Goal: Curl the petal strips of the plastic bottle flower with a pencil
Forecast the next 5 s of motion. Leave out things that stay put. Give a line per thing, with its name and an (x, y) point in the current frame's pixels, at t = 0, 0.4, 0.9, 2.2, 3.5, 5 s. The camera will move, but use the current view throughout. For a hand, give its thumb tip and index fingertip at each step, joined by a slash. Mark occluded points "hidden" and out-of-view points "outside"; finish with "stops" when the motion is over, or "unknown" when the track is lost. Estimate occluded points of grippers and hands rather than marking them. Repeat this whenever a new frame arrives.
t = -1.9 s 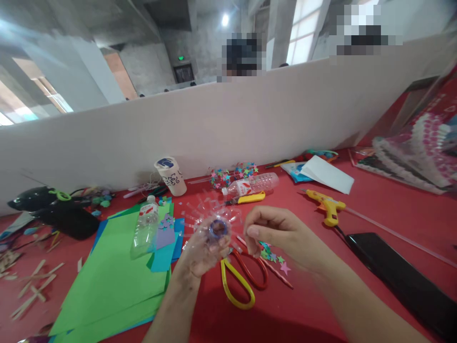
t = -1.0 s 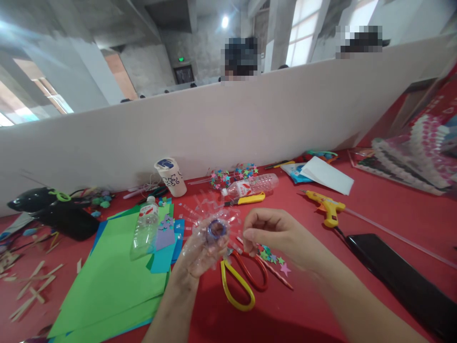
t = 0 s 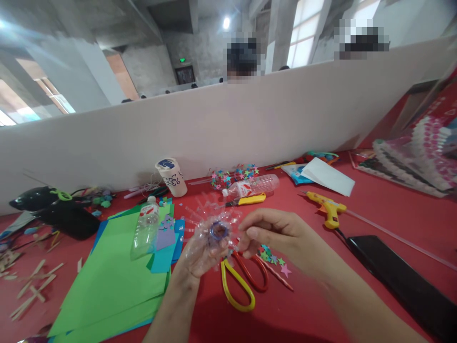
clear plastic bottle flower: (217, 232) (216, 232) (218, 232) (217, 231) (225, 235) (218, 221)
left hand: (218, 221)/(222, 231) (217, 219)/(222, 231) (218, 219)/(223, 231) (217, 218)/(221, 231) (226, 222)/(231, 228) (215, 219)/(218, 221)
right hand: (246, 231)/(243, 233) (247, 235)/(243, 236) (245, 236)/(250, 238) (246, 234)/(248, 237) (234, 239)/(228, 224) (243, 236)/(236, 233)

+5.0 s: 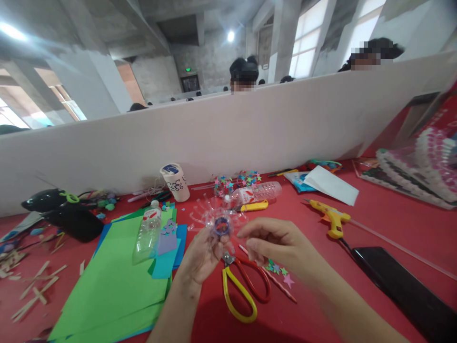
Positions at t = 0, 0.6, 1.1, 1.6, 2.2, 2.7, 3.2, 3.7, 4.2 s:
right hand: (246, 243)/(239, 240) (248, 232)/(243, 232) (249, 235)/(252, 236) (249, 238)/(254, 238) (256, 234)/(252, 232) (247, 247)/(247, 245) (250, 249)/(253, 246) (255, 240)/(255, 238) (242, 245)/(236, 244)

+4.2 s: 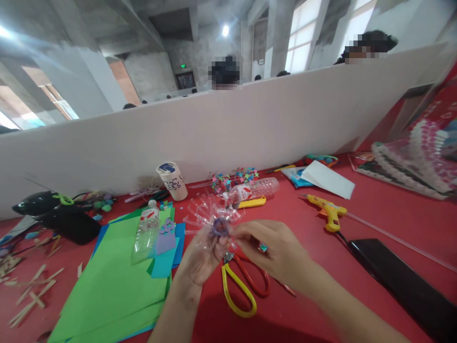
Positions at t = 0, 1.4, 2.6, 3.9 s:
right hand: (239, 242)/(233, 241) (240, 241)/(234, 231) (246, 232)/(241, 223) (252, 234)/(254, 235)

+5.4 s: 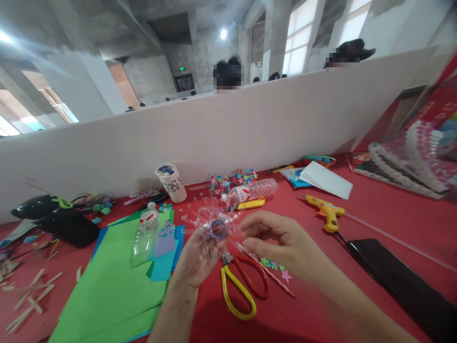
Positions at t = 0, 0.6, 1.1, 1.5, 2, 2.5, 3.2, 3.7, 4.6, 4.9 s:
right hand: (245, 240)/(241, 234) (246, 238)/(250, 240) (247, 238)/(250, 241) (256, 232)/(250, 232) (244, 244)/(237, 239) (238, 243)/(231, 245) (245, 245)/(245, 239) (251, 229)/(240, 223) (240, 240)/(236, 235) (240, 243)/(237, 242)

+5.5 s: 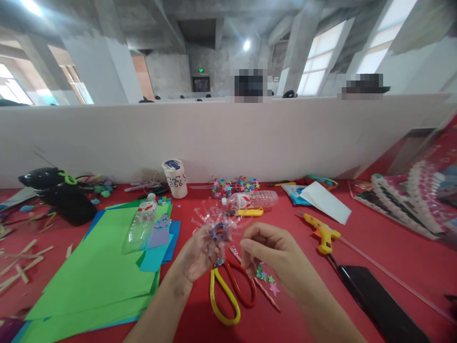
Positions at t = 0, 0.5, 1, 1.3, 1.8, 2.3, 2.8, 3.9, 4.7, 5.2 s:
right hand: (240, 241)/(244, 248) (240, 247)/(248, 253) (238, 245)/(247, 251) (241, 243)/(245, 247) (249, 233)/(245, 237) (236, 246)/(237, 252) (238, 247)/(238, 252) (242, 242)/(243, 244) (243, 246)/(248, 245) (240, 248)/(238, 245)

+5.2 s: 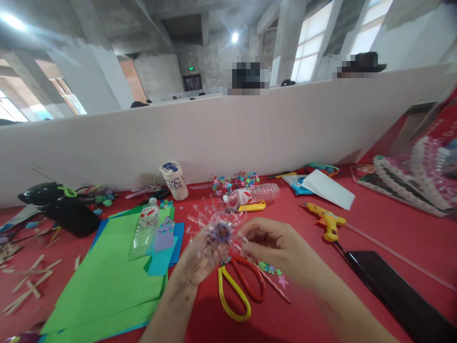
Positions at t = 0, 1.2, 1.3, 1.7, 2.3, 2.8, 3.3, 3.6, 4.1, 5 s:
right hand: (243, 246)/(241, 243) (247, 242)/(251, 248) (246, 243)/(253, 249) (244, 245)/(248, 248) (244, 246)/(244, 245) (243, 247)/(242, 244) (245, 249)/(243, 244) (249, 245)/(249, 248) (236, 248)/(234, 246) (237, 251)/(238, 257)

